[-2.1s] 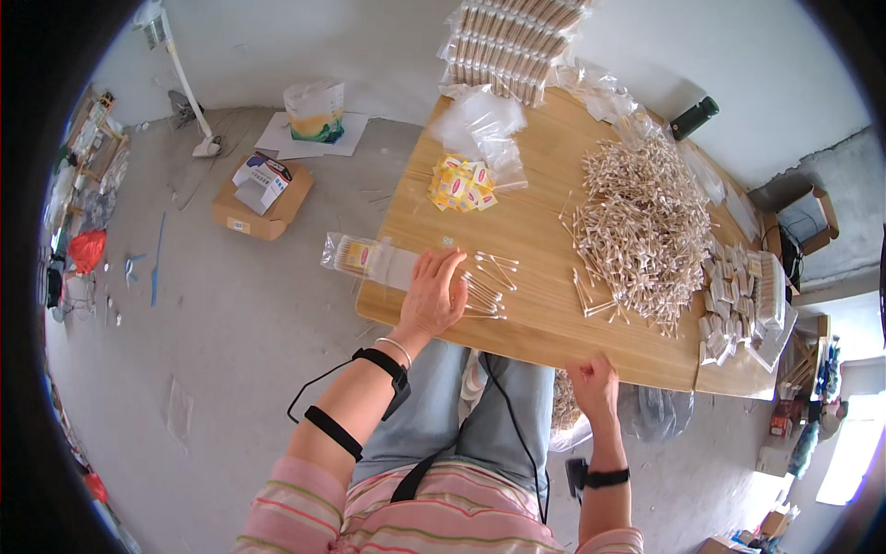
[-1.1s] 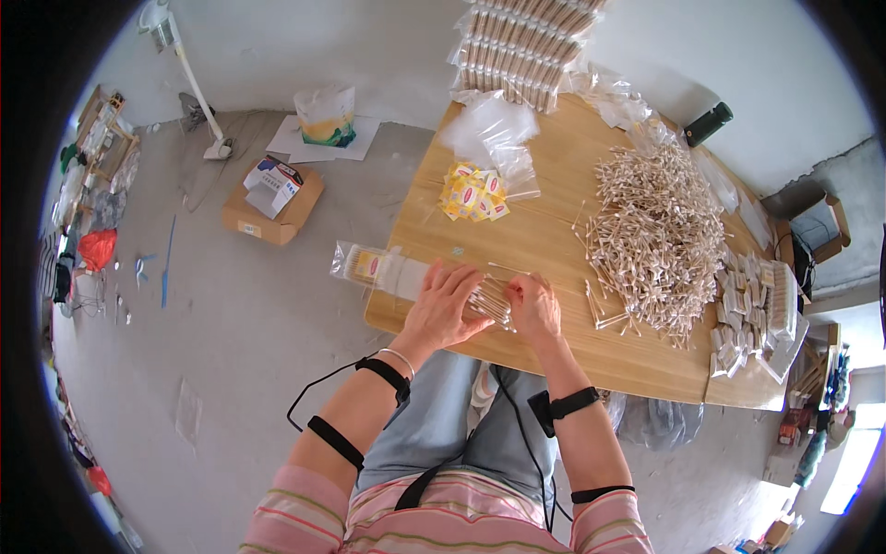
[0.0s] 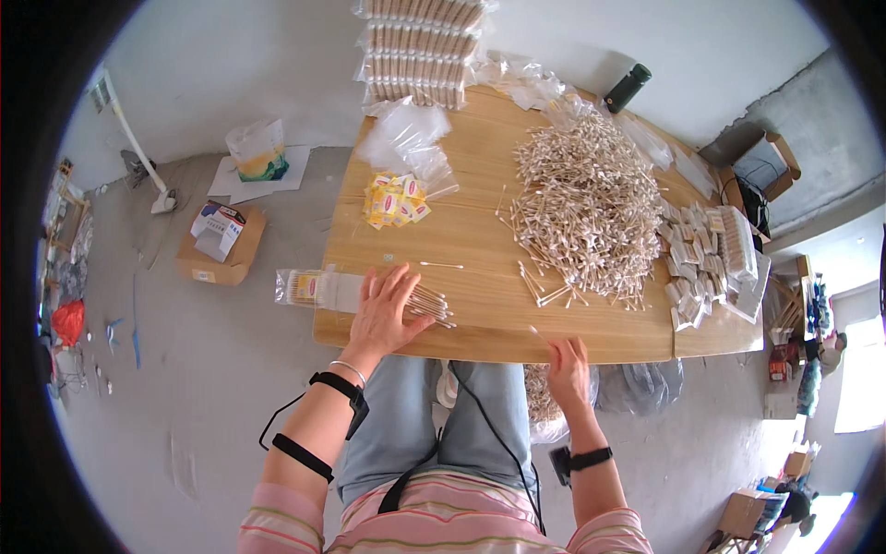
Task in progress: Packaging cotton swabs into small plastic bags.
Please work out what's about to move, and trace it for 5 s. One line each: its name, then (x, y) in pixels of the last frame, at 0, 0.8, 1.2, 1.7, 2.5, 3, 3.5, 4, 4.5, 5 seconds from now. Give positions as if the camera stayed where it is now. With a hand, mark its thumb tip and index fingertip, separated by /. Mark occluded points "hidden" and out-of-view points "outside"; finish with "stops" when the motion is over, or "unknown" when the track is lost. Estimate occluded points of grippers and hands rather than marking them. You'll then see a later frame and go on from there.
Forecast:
left hand: (429, 319)/(415, 275) (438, 314)/(430, 280) (421, 290)/(411, 260) (417, 288)/(410, 257) (417, 287)/(419, 263) (422, 289)/(423, 271) (420, 289)/(422, 275) (410, 286)/(407, 255) (418, 287)/(415, 259) (428, 294)/(425, 272)
right hand: (552, 351)/(548, 340) (489, 280)/(488, 275) (459, 271)/(452, 261) (466, 274)/(461, 265) (488, 273)/(488, 270) (462, 278)/(463, 268) (519, 321)/(525, 321) (519, 332)/(520, 326) (452, 288)/(455, 285) (565, 380)/(564, 369)

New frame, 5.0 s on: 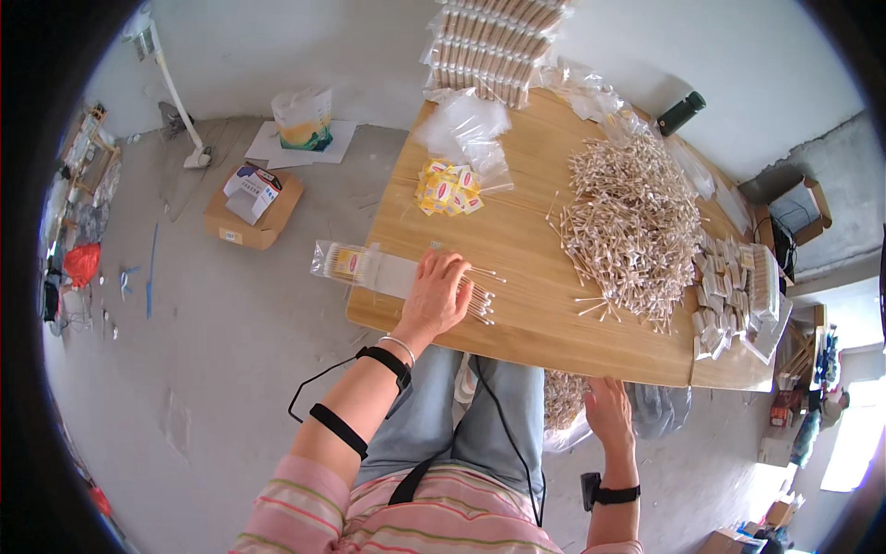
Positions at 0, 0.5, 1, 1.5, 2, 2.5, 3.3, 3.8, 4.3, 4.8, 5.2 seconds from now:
bunch of cotton swabs: (476, 299) (472, 291) (469, 285) (460, 282) (455, 282) (456, 287) (426, 284) (424, 283) (420, 284) (416, 281) (410, 280)
left hand: (469, 287)/(469, 265) (447, 272)/(446, 249) (434, 253)/(439, 233) (434, 260)/(441, 237) unknown
right hand: (588, 392)/(588, 381) (508, 273)/(520, 256) (469, 309)/(500, 255) (486, 271)/(496, 249) (479, 268)/(490, 242) (483, 269)/(481, 253) (465, 279)/(461, 257) (450, 271)/(447, 252) (413, 320)/(442, 272) (409, 322)/(442, 268) (419, 321)/(441, 267)

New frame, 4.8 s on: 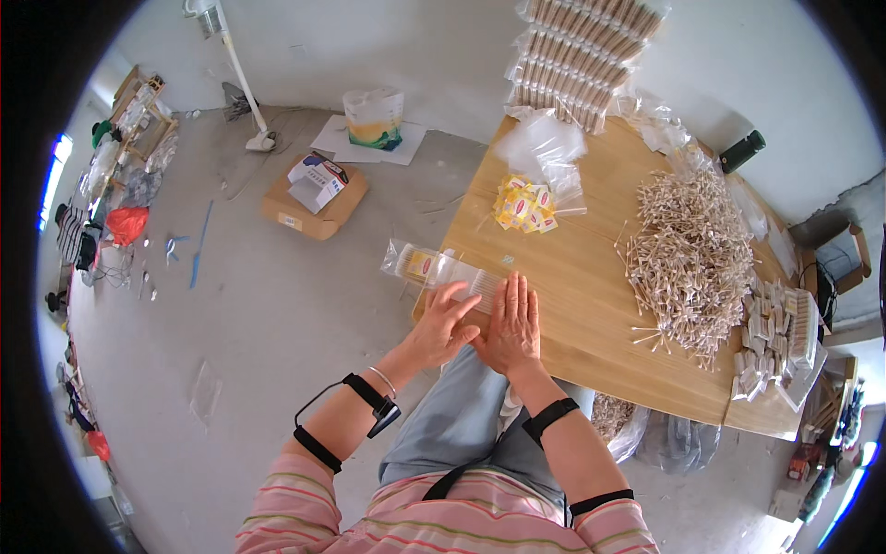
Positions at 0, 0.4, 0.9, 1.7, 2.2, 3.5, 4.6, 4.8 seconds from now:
left hand: (476, 328)/(474, 290) (483, 344)/(480, 309) (486, 340)/(480, 301) (491, 326)/(484, 290) (492, 318)/(485, 287) (486, 299)/(488, 280) (467, 279)/(475, 259) (460, 270)/(470, 254)

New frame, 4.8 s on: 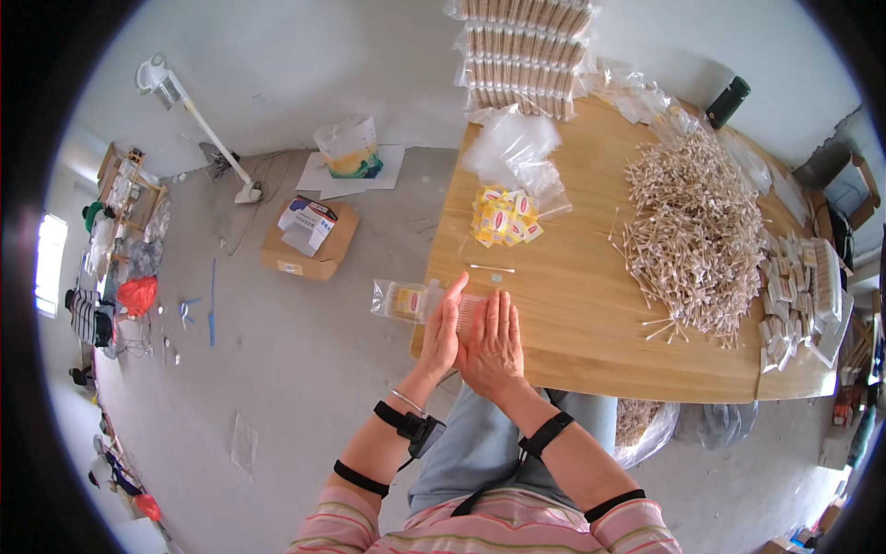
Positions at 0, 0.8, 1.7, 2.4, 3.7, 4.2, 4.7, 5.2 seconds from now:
bunch of cotton swabs: (469, 313) (455, 311) (442, 311) (426, 305) (421, 305) (403, 299) stops
small clear plastic bag with yellow label: (403, 301) (403, 301) (420, 307) (418, 304) (417, 304) (400, 299) stops
loose handful of cotton swabs: hidden hidden hidden hidden hidden hidden (653, 297) (578, 283)
left hand: (450, 300)/(462, 277) (434, 298)/(448, 273) (410, 298)/(401, 274) (409, 292)/(405, 271) (391, 282)/(400, 266) (522, 335)/(532, 309) (651, 321)/(672, 306) (590, 305)/(594, 294)
right hand: (459, 342)/(487, 302) (450, 335)/(474, 294) (441, 339)/(471, 293) (429, 333)/(456, 288) (452, 292)/(461, 258) (540, 329)/(540, 321) (535, 335)/(540, 326) (545, 339)/(547, 324)

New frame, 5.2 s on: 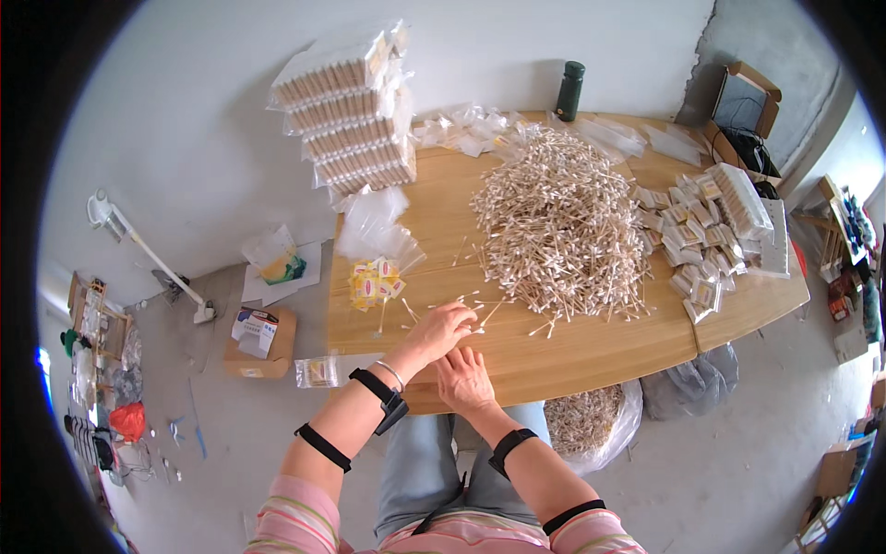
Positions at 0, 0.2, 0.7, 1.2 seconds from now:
left hand: (471, 331)/(473, 321) (421, 312)/(411, 285) (399, 332)/(399, 326) (415, 320)/(412, 318)
right hand: (442, 374)/(438, 361) (442, 372)/(440, 365) (451, 362)/(454, 336) (446, 358)/(472, 326)

